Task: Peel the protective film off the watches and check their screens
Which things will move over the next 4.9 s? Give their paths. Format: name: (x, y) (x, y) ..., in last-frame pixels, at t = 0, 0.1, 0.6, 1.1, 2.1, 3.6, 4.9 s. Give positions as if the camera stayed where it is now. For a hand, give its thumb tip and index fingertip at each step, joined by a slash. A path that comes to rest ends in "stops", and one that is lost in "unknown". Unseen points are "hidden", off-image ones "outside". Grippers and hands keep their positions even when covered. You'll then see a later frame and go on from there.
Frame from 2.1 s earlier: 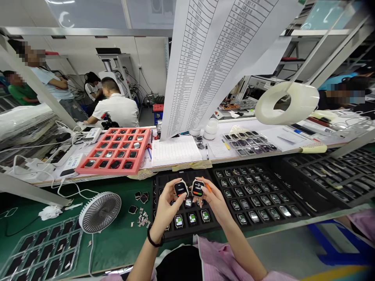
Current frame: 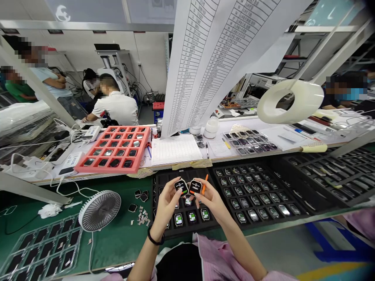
right hand: (196, 193)/(194, 180) (196, 193)/(194, 180) (194, 193)/(193, 180) (195, 188)/(192, 181) (193, 190)/(190, 182) (195, 189)/(190, 181) (199, 183)/(193, 180)

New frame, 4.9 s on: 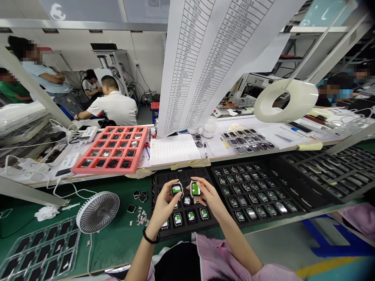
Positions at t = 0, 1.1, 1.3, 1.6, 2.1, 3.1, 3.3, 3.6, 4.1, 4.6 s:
orange stick tool: (199, 184) (202, 182) (202, 183) (203, 185) (200, 189) (194, 197) (194, 196) (192, 193) (216, 195) (218, 196)
square smartwatch: (176, 190) (176, 189) (176, 189) (176, 190) (180, 191) (183, 202) (184, 202) (184, 200) stops
square smartwatch: (195, 188) (193, 187) (194, 187) (197, 187) (195, 191) (189, 201) (190, 200) (189, 199) stops
left hand: (180, 192)/(178, 181) (179, 191)/(178, 181) (179, 191)/(178, 181) (179, 192)/(178, 182) (185, 198)/(181, 181) (194, 211)/(191, 192) (194, 210)/(193, 190) (193, 206)/(192, 189) (194, 206)/(189, 187) (193, 205)/(188, 188)
right hand: (197, 182)/(191, 179) (197, 187)/(191, 175) (195, 192)/(191, 174) (196, 189)/(192, 175) (196, 185)/(190, 179) (188, 204)/(184, 194) (187, 202)/(182, 191) (185, 201)/(181, 188) (226, 191)/(211, 199) (225, 194)/(211, 200)

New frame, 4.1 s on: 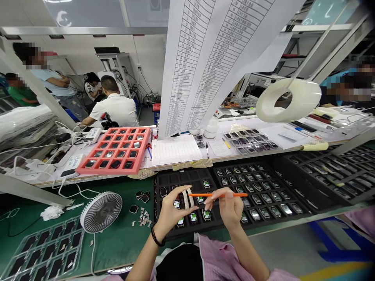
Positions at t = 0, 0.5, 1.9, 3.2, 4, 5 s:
orange stick tool: (218, 195) (220, 196) (214, 198) (208, 190) (208, 183) (210, 181)
square smartwatch: (185, 199) (185, 199) (184, 198) (187, 187) (175, 187) (176, 189)
square smartwatch: (190, 197) (190, 197) (189, 196) (197, 188) (198, 185) (198, 185)
left hand: (196, 206)/(191, 188) (195, 205)/(190, 188) (190, 202)/(188, 187) (191, 192)/(186, 180) (182, 188)/(182, 184) (166, 200)/(167, 199)
right hand: (228, 191)/(213, 199) (227, 194)/(213, 200) (205, 194)/(195, 202) (199, 183)/(205, 190) (204, 178)/(205, 183) (207, 177)/(205, 179)

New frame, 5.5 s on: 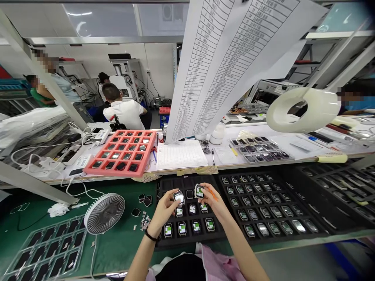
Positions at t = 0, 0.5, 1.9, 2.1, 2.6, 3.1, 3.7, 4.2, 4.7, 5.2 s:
orange stick tool: (213, 194) (210, 198) (214, 201) (212, 200) stops
square smartwatch: (179, 197) (182, 198) (180, 198) (178, 194) (178, 195) (181, 197) (182, 195) (183, 199) (182, 203) (182, 198)
square smartwatch: (199, 191) (197, 196) (198, 198) (196, 197) (194, 195) (197, 198) (197, 194) (198, 198) stops
left hand: (178, 198)/(178, 190) (181, 193)/(183, 190) (185, 206)/(180, 187) (183, 200)/(179, 186) (181, 198)/(178, 186) (177, 194)/(181, 189) (183, 200)/(181, 187) (182, 197)/(183, 192) (180, 196)/(184, 195) (183, 199)/(182, 191)
right hand: (203, 189)/(201, 186) (198, 194)/(197, 190) (204, 195)/(199, 191) (200, 197)/(197, 190) (195, 200)/(195, 190) (197, 196)/(196, 192) (197, 198)/(198, 188) (200, 194)/(198, 191) (200, 195)/(198, 193) (195, 200)/(197, 192)

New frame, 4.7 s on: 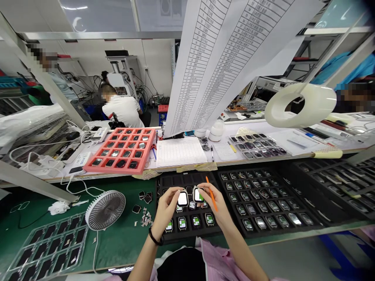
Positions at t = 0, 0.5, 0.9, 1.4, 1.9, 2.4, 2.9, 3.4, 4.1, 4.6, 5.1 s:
orange stick tool: (212, 194) (209, 194) (210, 195) (209, 195) (210, 194) (214, 195) (204, 200) (209, 204) (203, 203) (223, 209) (223, 209)
square smartwatch: (182, 198) (182, 194) (180, 199) (181, 197) (179, 199) (183, 197) (186, 201) (190, 205) (189, 205) (185, 200) (187, 202)
square smartwatch: (199, 194) (197, 193) (200, 195) (197, 194) (198, 194) (199, 193) (191, 199) (196, 204) (194, 203) (190, 199) (191, 200)
left hand: (180, 191)/(184, 190) (183, 194)/(182, 187) (183, 193)/(183, 192) (186, 197)/(183, 191) (181, 191)/(182, 193) (190, 205)/(185, 188) (189, 205)/(194, 192) (191, 210)/(193, 197) (189, 207)/(195, 194) (190, 206)/(189, 191) (191, 208)/(190, 192)
right hand: (199, 190)/(198, 189) (195, 194)/(196, 187) (196, 192)/(198, 189) (194, 197)/(196, 188) (198, 191)/(197, 188) (203, 187)/(198, 186) (194, 196)/(190, 189) (196, 202)/(188, 196) (192, 205)/(186, 194) (221, 196)/(201, 199) (220, 196)/(203, 209)

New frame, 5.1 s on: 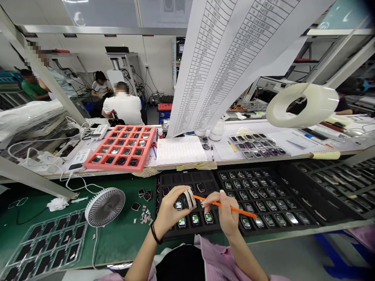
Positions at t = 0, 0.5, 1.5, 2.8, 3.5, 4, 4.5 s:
orange stick tool: (224, 206) (226, 207) (225, 211) (210, 193) (217, 185) (201, 196) (199, 196)
square smartwatch: (187, 199) (189, 199) (188, 199) (185, 192) (168, 204) stops
square smartwatch: (192, 197) (193, 199) (193, 198) (194, 189) (211, 185) stops
left hand: (192, 205)/(191, 189) (193, 206)/(192, 190) (192, 206)/(193, 190) (190, 198)/(186, 184) (168, 207)/(171, 198) (175, 208)/(177, 200) (182, 205)/(180, 199)
right hand: (222, 193)/(204, 206) (223, 194)/(205, 206) (219, 198)/(201, 209) (198, 187)/(206, 195) (210, 180)/(215, 185) (198, 193)/(199, 198) (194, 197)/(191, 198)

